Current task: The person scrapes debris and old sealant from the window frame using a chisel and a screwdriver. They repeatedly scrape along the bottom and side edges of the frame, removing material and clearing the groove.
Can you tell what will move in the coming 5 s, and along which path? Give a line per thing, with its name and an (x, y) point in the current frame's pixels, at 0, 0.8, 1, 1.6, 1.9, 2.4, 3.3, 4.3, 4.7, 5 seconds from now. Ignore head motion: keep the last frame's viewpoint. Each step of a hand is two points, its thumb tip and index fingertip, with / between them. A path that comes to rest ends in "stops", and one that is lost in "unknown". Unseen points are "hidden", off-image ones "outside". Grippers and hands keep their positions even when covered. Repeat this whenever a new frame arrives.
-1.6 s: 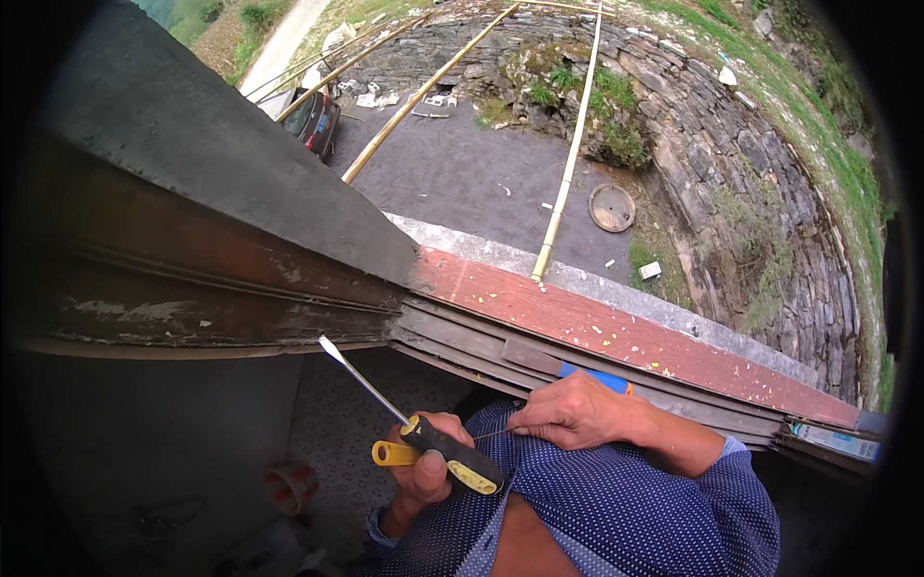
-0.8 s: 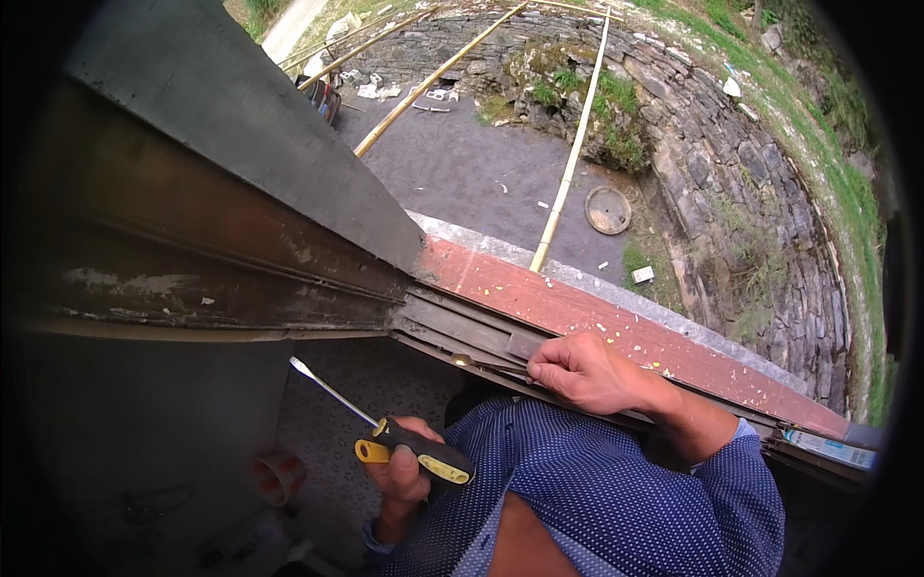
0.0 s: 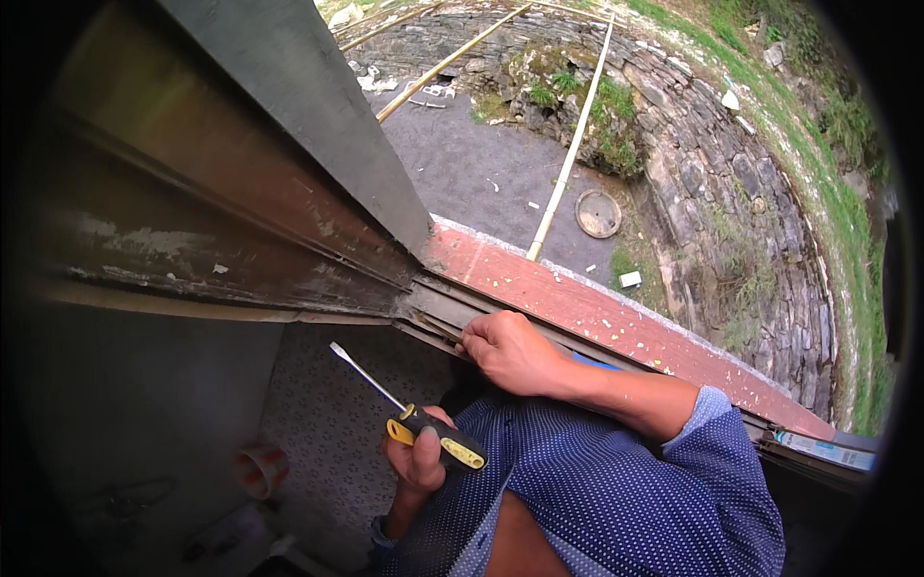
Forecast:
black and yellow screwdriver bunched with a flat yellow-handled tool: (413, 418) (423, 410) (424, 409) (427, 404) (428, 404) (427, 400) (427, 397) stops
small thin brass spoon: (440, 330) (437, 329) (432, 327) (436, 321) (500, 253) (470, 335) (429, 327) (444, 315) (502, 270) (460, 340)
left hand: (429, 432)/(445, 425) (436, 423)/(451, 416) (437, 422)/(452, 415) (440, 415)/(455, 412) (440, 413)/(455, 411) (437, 410)/(453, 408) (437, 404)/(454, 406) stops
right hand: (474, 342)/(471, 352) (466, 341)/(464, 348) (458, 337)/(458, 344) (472, 332)/(466, 349) (521, 279)/(507, 292) (505, 355)/(501, 360) (459, 335)/(454, 341) (482, 326)/(471, 339) (526, 289)/(512, 302) (499, 347)/(487, 356)

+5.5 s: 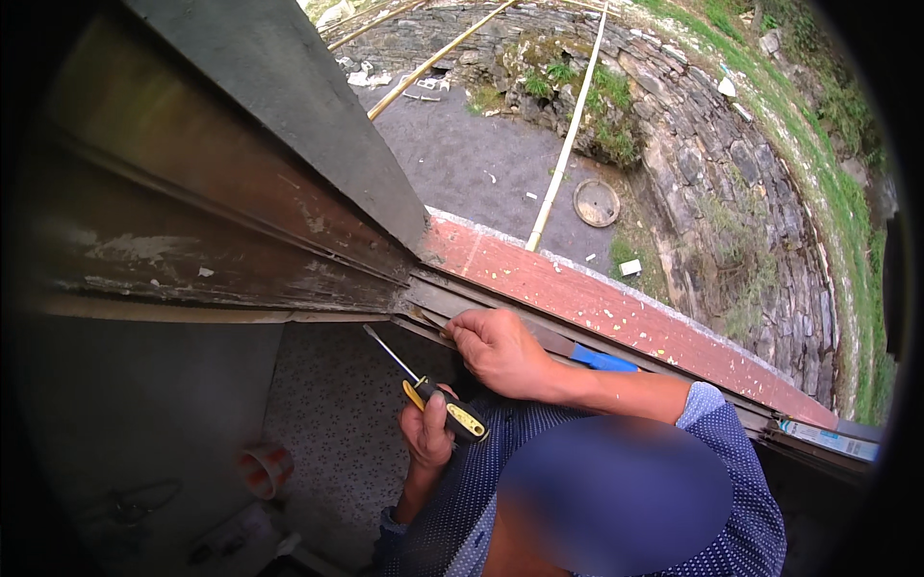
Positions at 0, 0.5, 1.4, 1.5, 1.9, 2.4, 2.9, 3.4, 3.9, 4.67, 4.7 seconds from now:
black and yellow screwdriver bunched with a flat yellow-handled tool: (426, 388) (407, 388) (393, 390) (397, 388) (403, 387) (406, 385) (404, 386) (407, 386) stops
small thin brass spoon: (429, 322) (423, 320) (530, 257) (518, 273) (506, 306) (456, 288) (436, 283) (436, 280) (438, 281) (446, 291) (450, 291)
left hand: (434, 396)/(452, 399) (414, 391)/(436, 397) (399, 388)/(408, 402) (403, 388)/(413, 401) (410, 389)/(418, 401) (413, 387)/(421, 397) (412, 387)/(421, 395) (416, 386)/(424, 398) stops
right hand: (458, 329)/(453, 334) (455, 332)/(447, 330) (557, 270)/(541, 272) (550, 290)/(532, 295) (548, 319)/(535, 325) (487, 293)/(479, 296) (462, 286)/(457, 291) (466, 286)/(460, 293) (468, 294)/(458, 293) (484, 302)/(471, 301) (490, 301)/(477, 302)

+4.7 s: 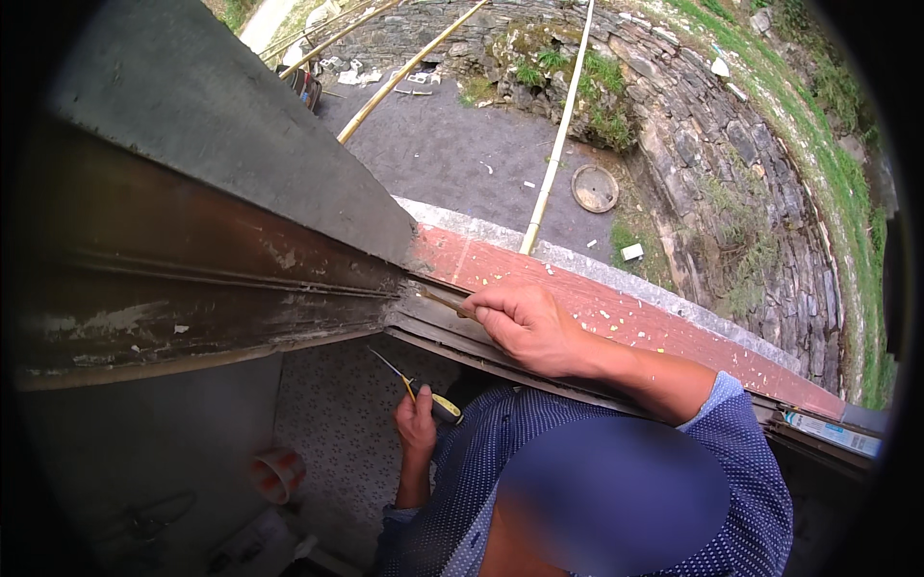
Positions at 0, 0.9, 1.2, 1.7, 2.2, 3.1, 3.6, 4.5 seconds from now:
small thin brass spoon: (442, 300) (507, 238) (464, 299) (424, 292) (426, 291) (461, 317) (426, 304) (470, 283)
right hand: (483, 309)/(470, 309) (549, 258)/(535, 251) (509, 310)/(500, 313) (458, 306)/(454, 308) (457, 297)/(448, 301) (502, 324)/(490, 324) (454, 316)/(447, 316) (500, 295)/(483, 291)

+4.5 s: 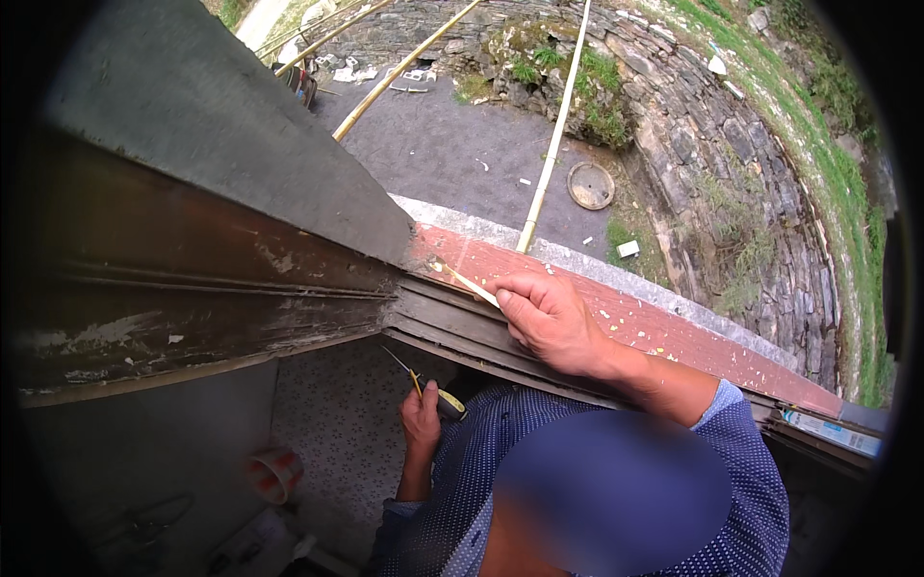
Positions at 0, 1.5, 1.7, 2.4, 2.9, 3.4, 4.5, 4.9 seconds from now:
small thin brass spoon: (468, 284) (464, 356) (467, 358) (476, 365) (502, 354) (502, 356) (515, 376) (456, 356)
right hand: (498, 296)/(481, 292) (506, 361)/(498, 363) unknown

